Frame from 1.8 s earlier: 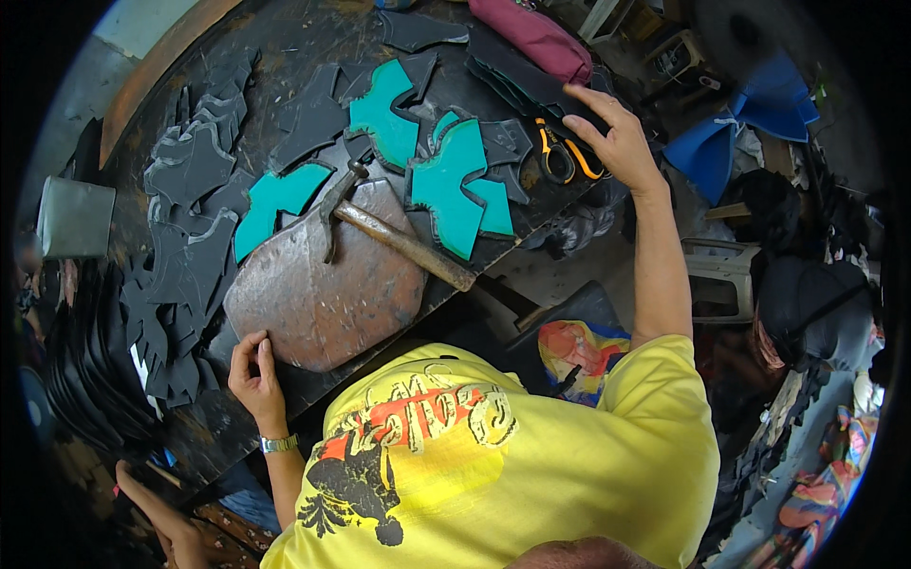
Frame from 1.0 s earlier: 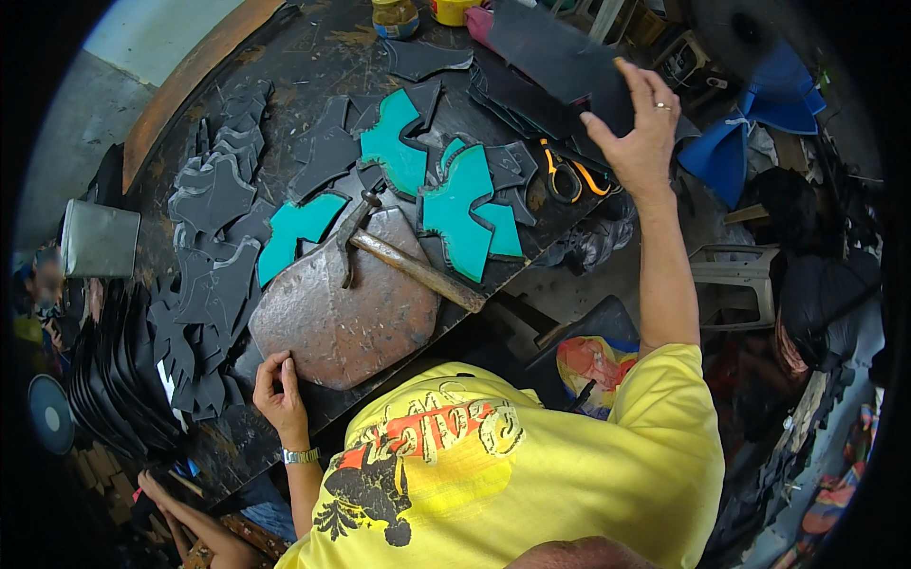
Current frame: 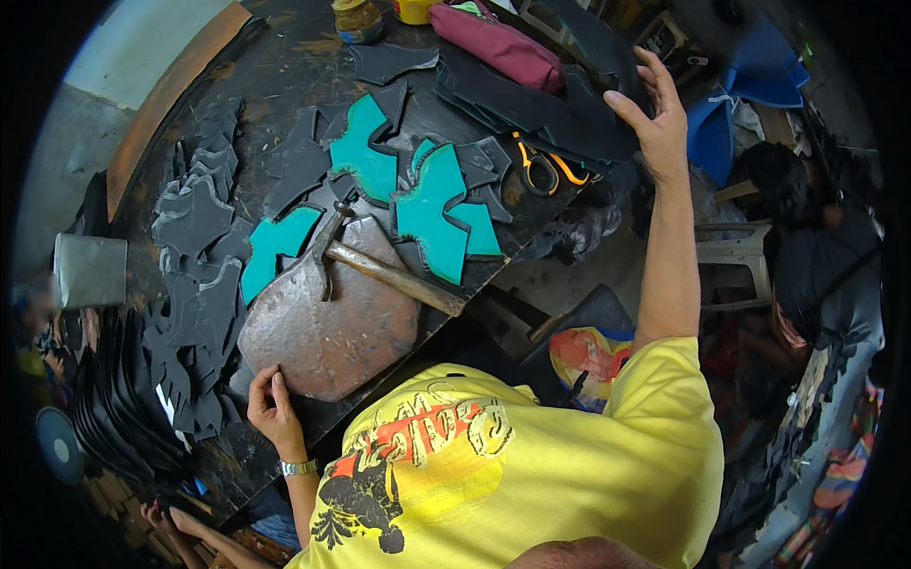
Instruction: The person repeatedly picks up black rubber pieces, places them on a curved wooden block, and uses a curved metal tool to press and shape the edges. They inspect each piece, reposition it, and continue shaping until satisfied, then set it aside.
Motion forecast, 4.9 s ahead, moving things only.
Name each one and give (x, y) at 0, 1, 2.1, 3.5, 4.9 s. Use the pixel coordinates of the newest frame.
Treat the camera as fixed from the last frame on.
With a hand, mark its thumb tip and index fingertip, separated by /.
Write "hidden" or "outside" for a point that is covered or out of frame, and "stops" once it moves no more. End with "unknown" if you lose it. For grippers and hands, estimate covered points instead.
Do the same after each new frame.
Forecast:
black two-panel rubber piece: (296, 161) (296, 161) (296, 161) (285, 344) (296, 345)
long black rubber piece: (598, 50) (493, 100) stops
left hand: (275, 376)/(273, 370) (286, 372)/(283, 365) (274, 318)/(267, 307) (281, 342)/(261, 313) (308, 364)/(292, 343)
right hand: (604, 96)/(635, 50) (552, 126)/(559, 97) (335, 152)/(291, 121) (295, 156)/(276, 128) (362, 242)/(328, 218)

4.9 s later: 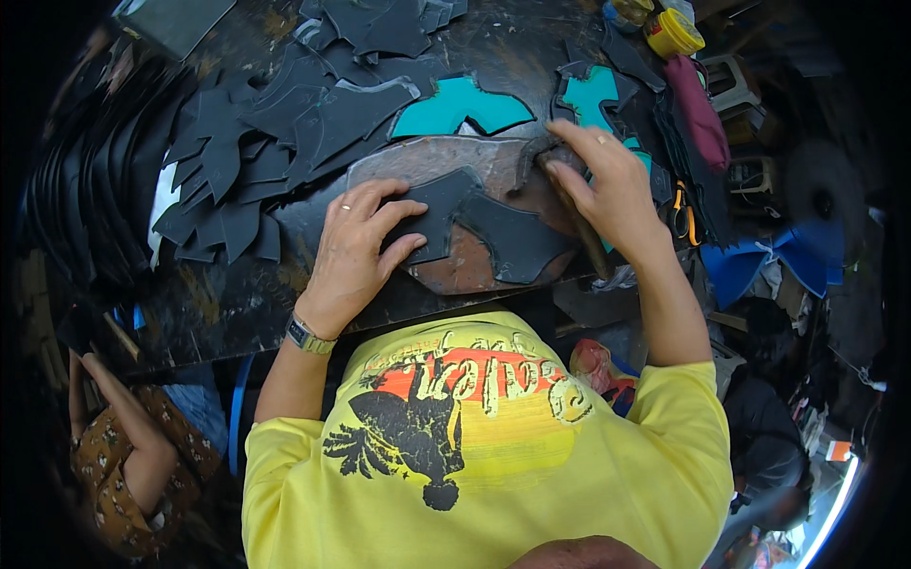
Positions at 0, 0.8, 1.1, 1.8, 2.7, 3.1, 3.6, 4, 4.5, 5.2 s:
hammer with curved metal head: (576, 216) (576, 216) (576, 216) (576, 216) (555, 166) (546, 124) (538, 139) stops
black winged rubber piece with teal lining: (458, 105) (509, 80) (484, 127) (448, 167) (449, 224) (441, 227) (400, 137) (404, 163) (405, 164) (407, 172)
teal-lined notched rubber piece: (589, 97) (589, 97) (589, 97) (589, 97) (589, 97) (589, 97) (589, 97) (581, 104) (597, 102) (641, 72)
left hand: (415, 239)/(416, 208) (420, 236)/(417, 205) (423, 211)/(414, 175) (409, 180)/(415, 171) (412, 190)/(424, 179) (410, 190)/(419, 185) (362, 106)/(382, 106) (370, 128)/(385, 131) (369, 131)/(383, 133) (370, 138)/(384, 138)
right hand: (562, 170)/(556, 130) (558, 94)/(525, 106) (536, 135)/(490, 149) (538, 189)/(535, 141) (573, 206)/(566, 154) (557, 136)/(541, 100) (591, 102)/(583, 46) (570, 114)/(577, 63) (614, 80)/(611, 50) (613, 97)/(612, 55)

